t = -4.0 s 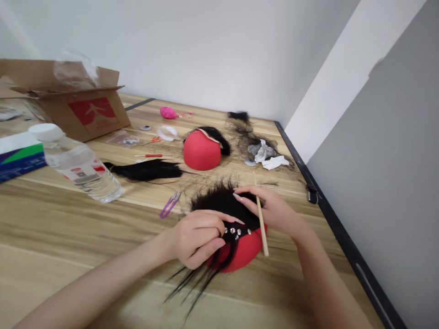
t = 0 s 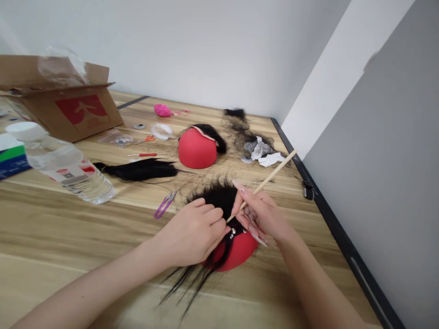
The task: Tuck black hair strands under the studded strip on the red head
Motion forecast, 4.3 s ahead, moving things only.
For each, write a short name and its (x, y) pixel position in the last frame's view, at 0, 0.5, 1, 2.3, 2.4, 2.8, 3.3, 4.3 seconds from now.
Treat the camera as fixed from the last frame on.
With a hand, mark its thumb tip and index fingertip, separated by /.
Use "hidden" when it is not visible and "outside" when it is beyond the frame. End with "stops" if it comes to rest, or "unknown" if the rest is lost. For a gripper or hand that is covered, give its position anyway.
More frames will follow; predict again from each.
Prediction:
left hand: (229, 229)/(216, 234) (228, 248)/(212, 256) (223, 263)/(212, 278) (224, 262)/(207, 275) (223, 261)/(207, 274) (224, 274)/(204, 284) (228, 280)/(207, 286) (232, 276)/(211, 282)

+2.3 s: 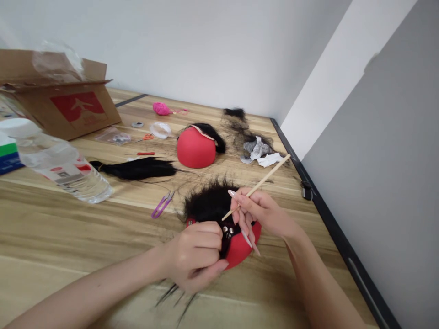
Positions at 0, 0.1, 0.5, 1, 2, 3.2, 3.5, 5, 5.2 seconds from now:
left hand: (222, 263)/(205, 277) (222, 263)/(205, 276) (223, 276)/(202, 286) (227, 283)/(206, 288) (231, 278)/(209, 284) (230, 272)/(211, 280) (226, 266)/(219, 271) (226, 281)/(216, 281) (224, 281)/(214, 282)
right hand: (234, 196)/(235, 214) (234, 195)/(235, 214) (233, 193)/(237, 215) (233, 196)/(236, 215) (232, 194)/(234, 210) (235, 187)/(240, 215) (238, 193)/(239, 208) (232, 188)/(236, 201) (234, 186)/(235, 199)

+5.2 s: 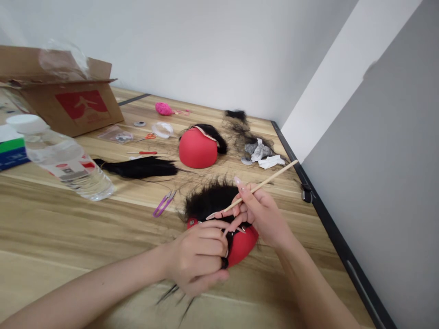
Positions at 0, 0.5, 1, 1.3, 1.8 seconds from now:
long wooden stick: (257, 188) (260, 187) (269, 181) (277, 181) (315, 240)
left hand: (227, 278)/(216, 279) (227, 278)/(214, 279) (229, 276)/(215, 280) (229, 275)/(215, 278) (219, 232)/(224, 239)
right hand: (238, 186)/(237, 199) (254, 178)/(249, 192) (260, 172)/(256, 181) (263, 169)/(259, 181) (260, 199)/(252, 193)

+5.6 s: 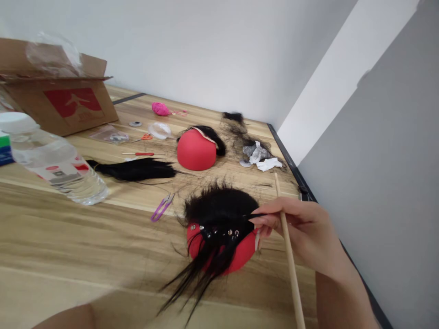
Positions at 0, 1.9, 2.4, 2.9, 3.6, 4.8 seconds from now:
long wooden stick: (289, 251) (283, 258) (276, 261) (274, 263) (268, 262) (315, 292)
thin lock of black hair: (244, 218) (240, 221) (241, 219) (243, 217) (248, 213) (263, 202)
right hand: (259, 217)/(252, 218) (259, 223)/(250, 226) (256, 225)/(247, 229) (254, 223)/(245, 227) (250, 220)/(246, 223) (243, 224)/(232, 232)

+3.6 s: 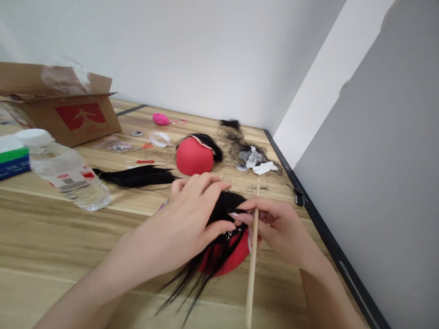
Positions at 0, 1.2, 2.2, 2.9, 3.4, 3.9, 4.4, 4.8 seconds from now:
long wooden stick: (253, 254) (287, 273) (255, 258) (226, 237) (238, 200) (255, 199) (268, 198) (261, 199)
red head form with black hair and studded strip: (219, 233) (219, 233) (219, 233) (213, 230) (226, 194) stops
thin lock of black hair: (237, 211) (246, 199) hidden (163, 192) (172, 203) (178, 211) (183, 217) (218, 185)
left hand: (231, 224)/(230, 192) (244, 192)/(252, 205) (220, 182)/(202, 209) (178, 153)/(168, 178) (195, 160)/(186, 184) (205, 163)/(195, 184) (222, 174)/(213, 189) (229, 161)/(224, 176)
right hand: (238, 217)/(235, 221) (228, 219)/(222, 228) (229, 223)/(224, 227) (214, 248)/(212, 204) (231, 194)/(234, 179) unknown

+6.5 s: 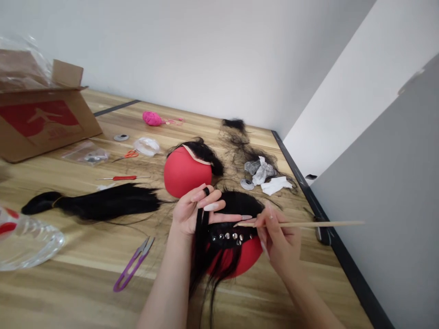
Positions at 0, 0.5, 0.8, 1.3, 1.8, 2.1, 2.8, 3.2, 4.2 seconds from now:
long wooden stick: (299, 224) (300, 234) (296, 229) (298, 232) (297, 232) (298, 231) (298, 231) (296, 232) (280, 215)
thin lock of black hair: (201, 222) (201, 222) (201, 222) (201, 221) (202, 220) (202, 220) (201, 219) (202, 220) (212, 280)
left hand: (207, 188)/(195, 203) (206, 185)/(193, 201) (205, 184)/(194, 200) (205, 184)/(194, 199) (205, 184)/(195, 199) (205, 184)/(195, 198) (204, 184)/(195, 197) (206, 184)/(199, 193) (230, 236)/(223, 254)

